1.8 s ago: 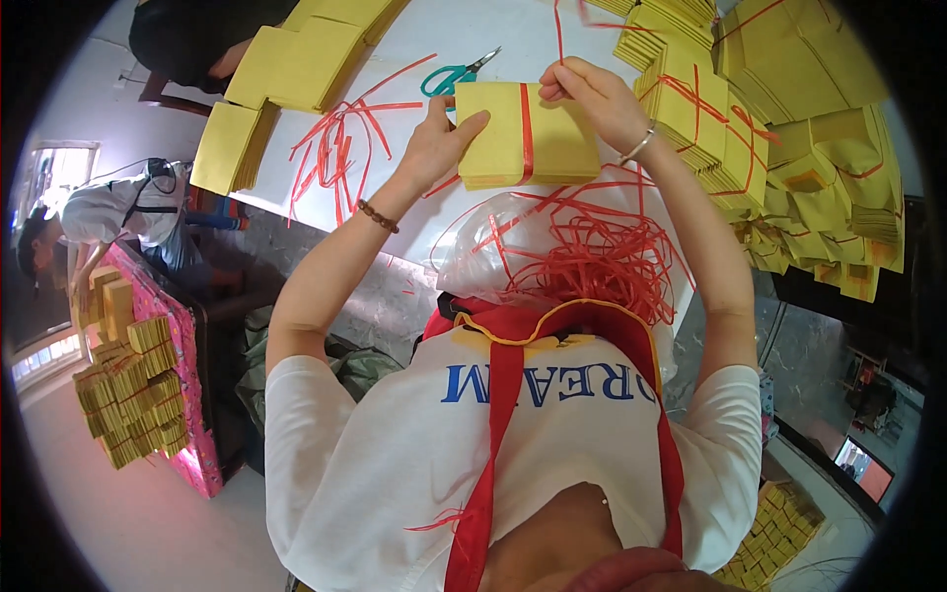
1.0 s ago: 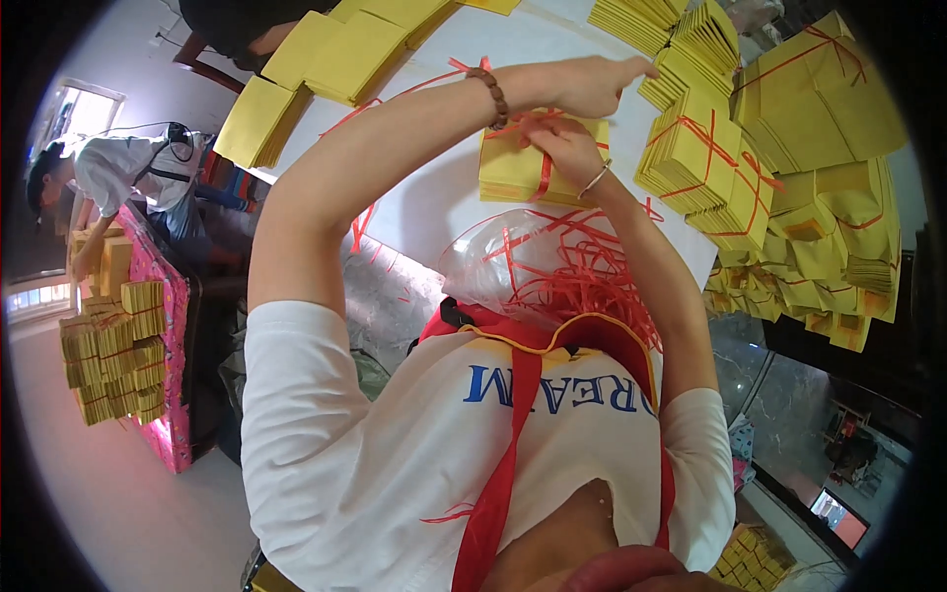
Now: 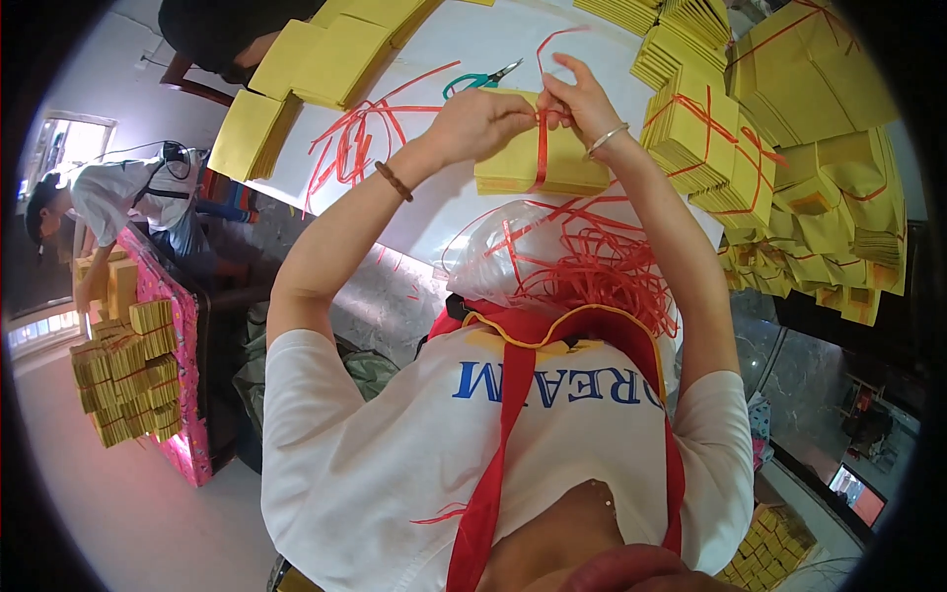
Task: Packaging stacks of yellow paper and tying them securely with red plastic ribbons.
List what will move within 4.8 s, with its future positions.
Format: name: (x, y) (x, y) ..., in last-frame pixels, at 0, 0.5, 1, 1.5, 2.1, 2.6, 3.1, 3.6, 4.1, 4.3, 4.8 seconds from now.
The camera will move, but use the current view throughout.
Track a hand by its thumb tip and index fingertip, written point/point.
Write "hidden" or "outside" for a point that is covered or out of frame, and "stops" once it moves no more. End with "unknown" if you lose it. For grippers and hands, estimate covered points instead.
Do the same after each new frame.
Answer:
left hand: (527, 116)/(527, 110) (529, 112)/(523, 124) (512, 98)/(511, 97) (495, 117)/(511, 110) (484, 136)/(523, 128) (485, 134)/(523, 127) (484, 135)/(517, 127) (492, 123)/(510, 112) (523, 76)/(551, 65) (532, 13)/(553, 0) (507, 109)/(503, 102)
right hand: (543, 81)/(538, 77) (547, 125)/(553, 123) (607, 111)/(606, 137) (612, 152)/(621, 172) (583, 71)/(599, 65) (549, 132)/(563, 134) (526, 121)/(528, 116) (526, 105)/(529, 102) (515, 111)/(509, 113) (517, 109)/(517, 114) (524, 103)/(519, 108)

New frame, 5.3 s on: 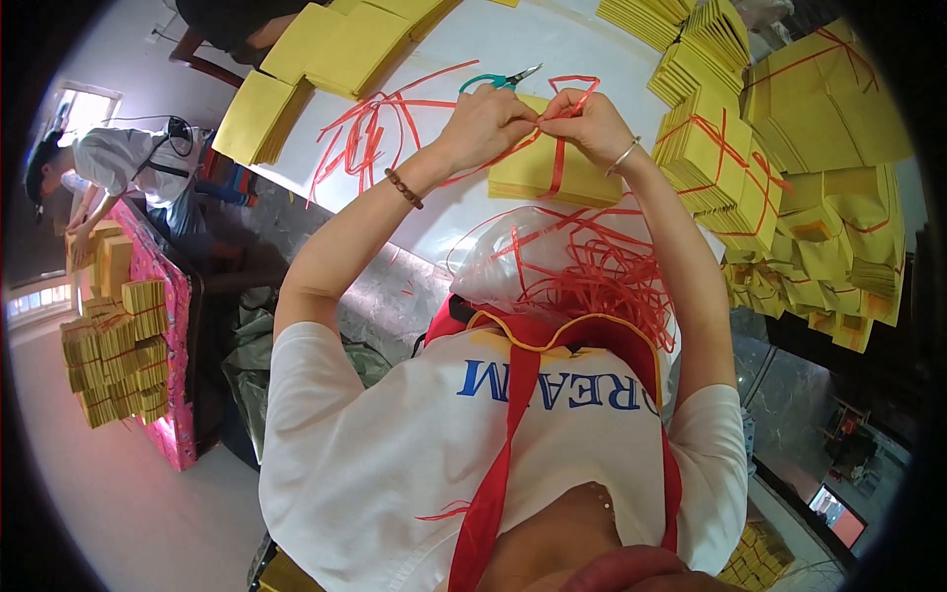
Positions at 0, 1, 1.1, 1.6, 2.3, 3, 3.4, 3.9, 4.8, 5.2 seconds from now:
teal-handled scissors: (500, 83) (500, 83) (500, 83) (500, 83) (499, 83) (458, 76) (528, 250) (552, 218) (350, 111) (501, 82)
left hand: (529, 120)/(530, 117) (526, 97)/(531, 93) (525, 96)/(529, 89) (507, 95)/(509, 87) (485, 102)/(487, 90) (456, 92)/(456, 76) (521, 276)/(535, 256) (548, 236)/(544, 231) (388, 111)/(376, 97) (500, 96)/(496, 81)
right hand: (546, 126)/(547, 123) (547, 111)/(551, 109) (549, 112)/(553, 111) (566, 145)/(571, 138) (562, 189)/(580, 166) (594, 187)/(595, 179) (606, 190)/(608, 186) (600, 192)/(601, 193) (470, 11)/(458, 24) (657, 112)/(644, 113)

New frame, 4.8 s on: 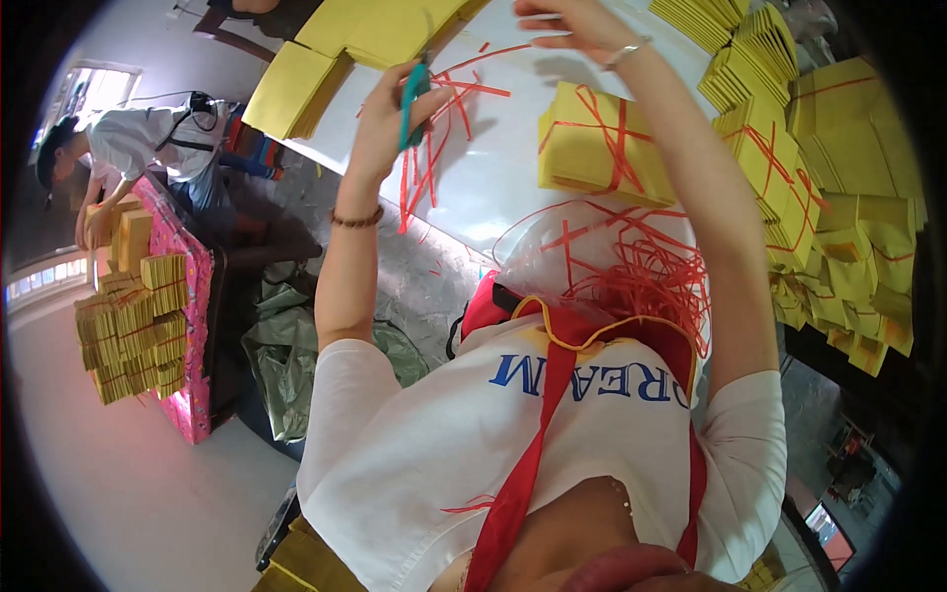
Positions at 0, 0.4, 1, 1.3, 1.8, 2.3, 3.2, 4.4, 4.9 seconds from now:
bundle of yellow paper: (607, 145) (607, 145) (607, 142) (617, 135) (622, 133) (627, 134) (615, 129) (845, 201) (837, 217)
red tying ribbon: (617, 133) (617, 133) (612, 126) (618, 118) (622, 121) (633, 126) (626, 114) (863, 210) (862, 202)
teal-handled scissors: (416, 89) (550, 70) (547, 81) stops
left hand: (446, 91)/(429, 74) (551, 83)/(546, 67) (540, 111)/(539, 91) (554, 79)/(576, 103) (569, 63)/(589, 69) (609, 190)/(599, 165) (539, 101)/(554, 113) (832, 96)/(823, 107) (848, 142)/(837, 140)
right hand: outside/(519, 5) (714, 118)/(699, 117) (664, 149)/(646, 135) (690, 141)/(646, 133) (690, 135)/(666, 116) (625, 167)/(636, 133) (676, 132)/(645, 125) (859, 264)/(844, 215) (833, 250)/(814, 266)

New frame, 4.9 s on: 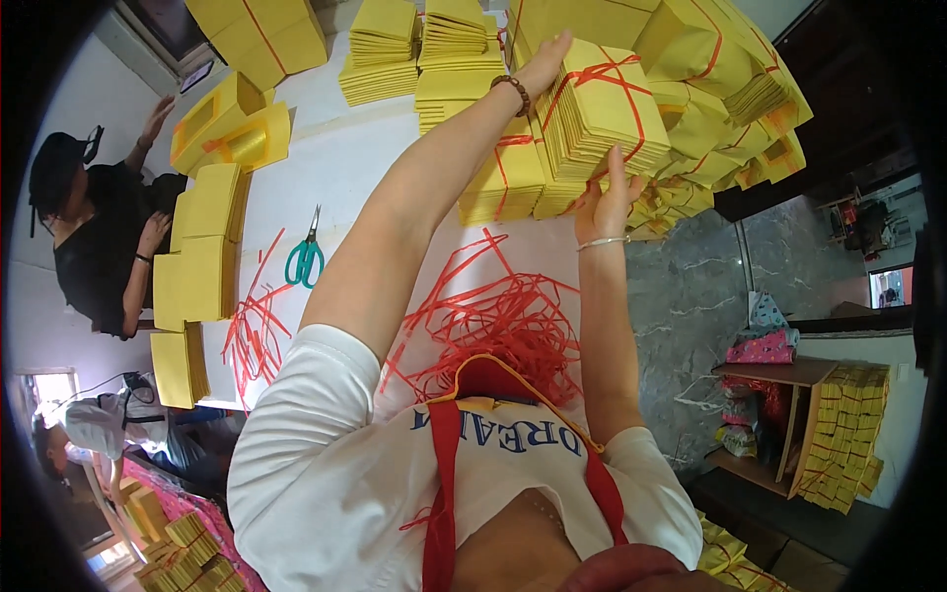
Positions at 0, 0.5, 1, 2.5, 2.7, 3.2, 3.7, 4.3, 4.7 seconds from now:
stack of yellow paper: (451, 92) (451, 92) (451, 92) (396, 120) (350, 162) (393, 260) (393, 239) (346, 220) (365, 233)
pile of red ribbons on a clear plastic bag: (491, 323) (491, 323) (483, 335) (467, 342) (449, 349) stops
left hand: (560, 33)/(562, 40) (398, 123)/(404, 122) (428, 321)/(439, 302) (369, 126)/(379, 127) (324, 189)/(328, 171) (384, 302)/(339, 237) (384, 284)/(357, 232) (363, 261)/(321, 223) (384, 288)/(336, 220)
right hand: (615, 149)/(633, 172) (596, 228)/(616, 223) (471, 309)/(473, 289) (471, 332)/(470, 324) (467, 286)/(461, 266) (436, 303)/(442, 216) (428, 267)/(431, 211) (407, 243)/(399, 209) (396, 271)/(402, 193)

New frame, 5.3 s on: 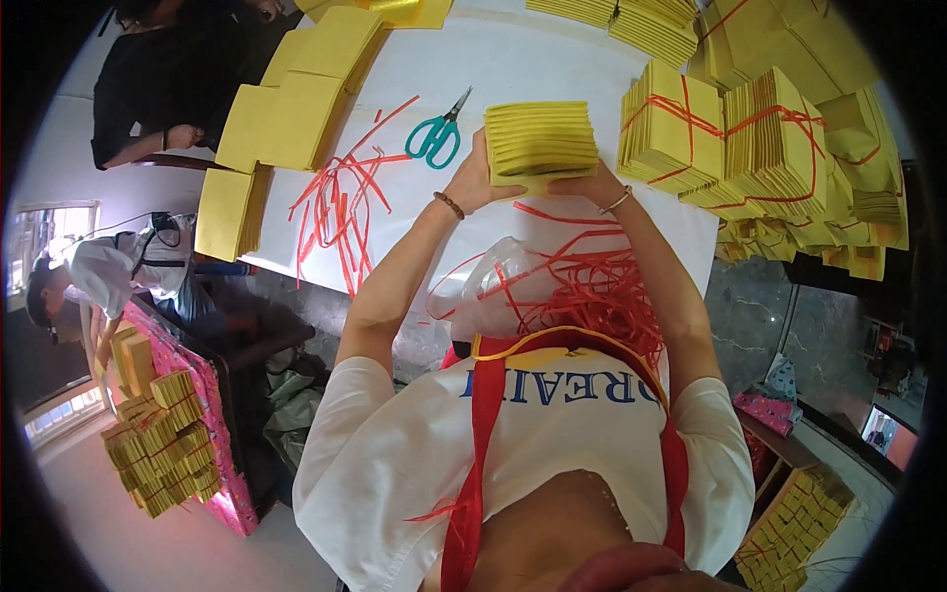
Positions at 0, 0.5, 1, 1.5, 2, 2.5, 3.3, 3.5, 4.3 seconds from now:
stack of yellow paper: (540, 144) (512, 139) (536, 154) (531, 153) (540, 150) stops
stack of yellow paper: (302, 121) (302, 121) (302, 121) (306, 117) (316, 107) (290, 123) (449, 246) (448, 229) (470, 230)
left hand: (523, 194)/(499, 126) (506, 156)/(519, 147) (532, 206)/(514, 196) (272, 139)/(276, 144) (285, 121)/(284, 120) (260, 149)/(264, 137) (419, 275)/(397, 225) (426, 262)/(415, 225) (421, 270)/(403, 210)
right hand: (549, 185)/(549, 134) (596, 156)/(559, 145) (568, 156)/(562, 147) (575, 151)/(573, 149) (633, 155)/(625, 161) (559, 209)/(556, 176) (479, 266)/(505, 183) (475, 259)/(509, 179) (508, 250)/(503, 217)

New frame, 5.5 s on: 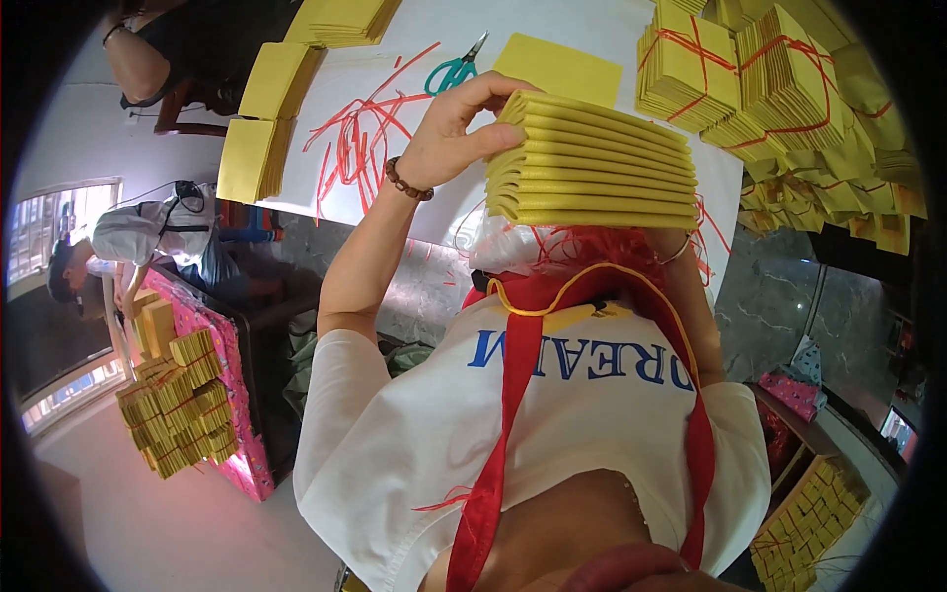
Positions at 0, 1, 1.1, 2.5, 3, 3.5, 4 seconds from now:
stack of yellow paper: (559, 70) (559, 70) (559, 70) (559, 70) (559, 70) (559, 70) (555, 108)
stack of yellow paper: (592, 161) (598, 152) (598, 152) (447, 162) (558, 48) (568, 53) (568, 55)
left hand: (518, 129)/(532, 96) (535, 137)/(539, 87) (535, 137)/(539, 87) (428, 194)/(405, 148) outside/(538, 20) (532, 20)/(535, 45) (529, 30)/(530, 52)
right hand: (625, 202)/(624, 172) (631, 192)/(630, 161) (629, 191)/(627, 159) (483, 177)/(501, 117) (620, 34)/(591, 42) (621, 38)/(588, 53) (609, 50)/(617, 46)

